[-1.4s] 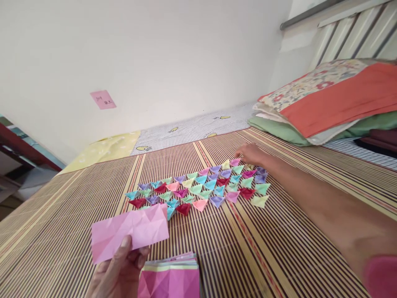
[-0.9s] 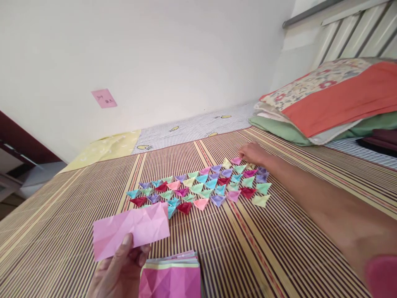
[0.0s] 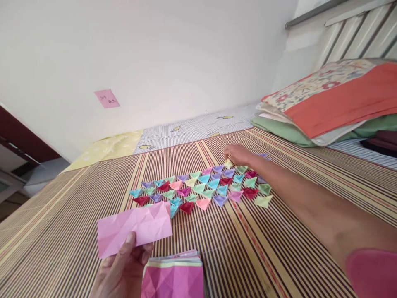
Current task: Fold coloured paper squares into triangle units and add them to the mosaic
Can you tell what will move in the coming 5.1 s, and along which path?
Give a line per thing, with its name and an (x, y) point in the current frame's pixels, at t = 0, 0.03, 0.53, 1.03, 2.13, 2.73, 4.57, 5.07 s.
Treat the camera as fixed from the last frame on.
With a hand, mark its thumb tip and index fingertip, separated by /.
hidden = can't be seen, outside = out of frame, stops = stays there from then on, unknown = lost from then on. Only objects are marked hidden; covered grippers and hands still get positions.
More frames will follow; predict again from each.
right hand: (225, 161)/(223, 156) (225, 161)/(223, 156) (229, 162)/(227, 157) (227, 163)/(225, 157) (240, 155)/(238, 150) (237, 158)/(235, 153) (259, 144)/(258, 140) (257, 150)/(257, 146)

